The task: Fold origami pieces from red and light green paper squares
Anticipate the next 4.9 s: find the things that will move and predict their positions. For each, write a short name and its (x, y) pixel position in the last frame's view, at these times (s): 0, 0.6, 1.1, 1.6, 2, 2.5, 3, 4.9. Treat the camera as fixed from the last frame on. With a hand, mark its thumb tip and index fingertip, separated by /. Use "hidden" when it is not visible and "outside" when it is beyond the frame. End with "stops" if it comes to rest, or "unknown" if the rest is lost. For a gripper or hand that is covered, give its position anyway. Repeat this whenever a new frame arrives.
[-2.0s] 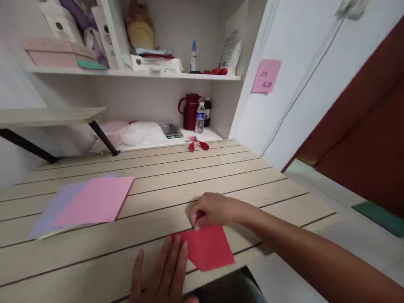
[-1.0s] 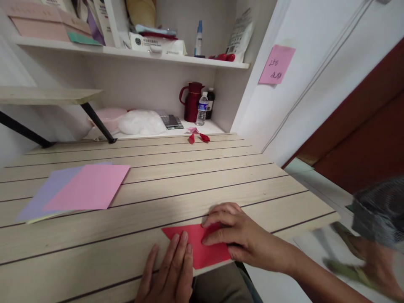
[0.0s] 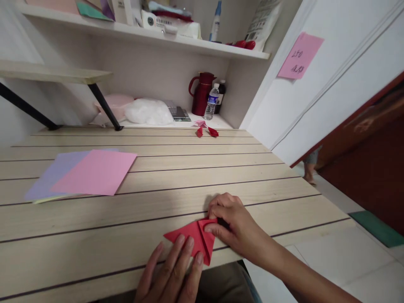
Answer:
left hand: (189, 287)/(199, 262) (192, 270)/(201, 255) (198, 272)/(205, 255) (187, 268)/(201, 254) (188, 271)/(199, 255) (182, 271)/(201, 243) (190, 273)/(203, 241) (181, 274)/(203, 243)
right hand: (203, 228)/(212, 226) (212, 239)/(212, 236) (202, 224)/(209, 221) (198, 218)/(207, 216) (197, 219)/(206, 217) (195, 219)/(207, 217) (196, 220)/(207, 217) (209, 231)/(193, 226)

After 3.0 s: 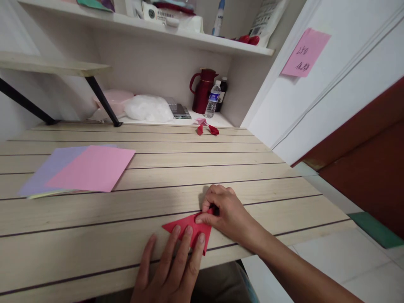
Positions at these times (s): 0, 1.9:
left hand: (188, 272)/(202, 240) (178, 273)/(201, 242)
right hand: (195, 219)/(206, 215) (208, 230)/(192, 224)

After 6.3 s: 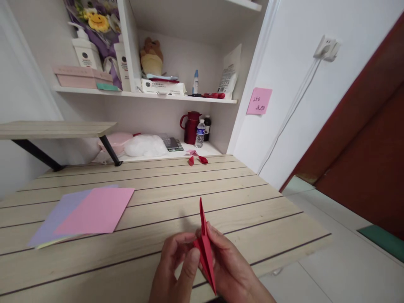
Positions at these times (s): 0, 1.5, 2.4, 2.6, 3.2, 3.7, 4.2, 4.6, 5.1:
red origami paper: (206, 248) (207, 238) (205, 240) (207, 239) (205, 240) (195, 239) (196, 236) (198, 242) (195, 250)
left hand: (196, 246)/(194, 238) (195, 238)/(192, 236) (205, 240)/(195, 229) (206, 240)/(195, 231) (206, 241)/(197, 231) (196, 240)/(194, 239) (189, 245)/(190, 250) (187, 255)/(194, 251) (179, 262)/(184, 246)
right hand: (207, 225)/(205, 231) (203, 218)/(202, 223) (204, 219)/(204, 223) (204, 219)/(204, 224) (204, 219)/(204, 224) (204, 222)/(199, 220) (199, 247)/(201, 221) (202, 244)/(201, 241) (205, 253)/(202, 257)

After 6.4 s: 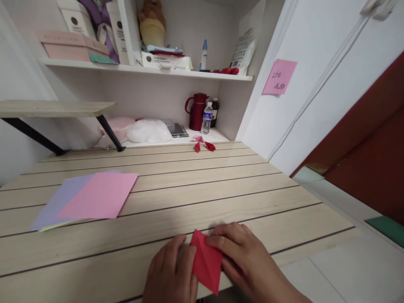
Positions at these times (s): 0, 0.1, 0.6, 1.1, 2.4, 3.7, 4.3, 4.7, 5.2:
left hand: (180, 267)/(192, 248) (183, 269)/(193, 247) (196, 281)/(192, 242) (214, 289)/(209, 247) unknown
right hand: (223, 255)/(205, 245) (222, 254)/(207, 246) (223, 257)/(206, 242) (236, 261)/(221, 234) outside/(195, 253) (225, 294)/(208, 250) (224, 277)/(211, 254) (224, 259)/(212, 254) (223, 280)/(212, 256)

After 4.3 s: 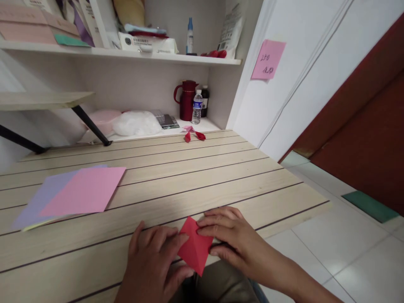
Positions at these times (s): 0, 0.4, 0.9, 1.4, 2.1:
left hand: (186, 265)/(188, 239) (188, 267)/(189, 241) (188, 262)/(187, 241) (188, 257)/(185, 238) (178, 247)/(182, 239)
right hand: (208, 255)/(196, 237) (208, 240)/(197, 237) (207, 258)/(198, 238) (205, 255)/(197, 237) (206, 241)/(198, 236)

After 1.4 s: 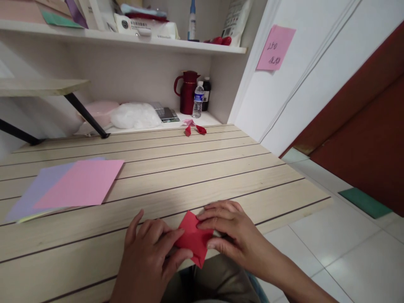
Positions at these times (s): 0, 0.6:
left hand: (188, 250)/(185, 232) (177, 240)/(181, 232)
right hand: (205, 249)/(197, 231) (206, 235)/(198, 230)

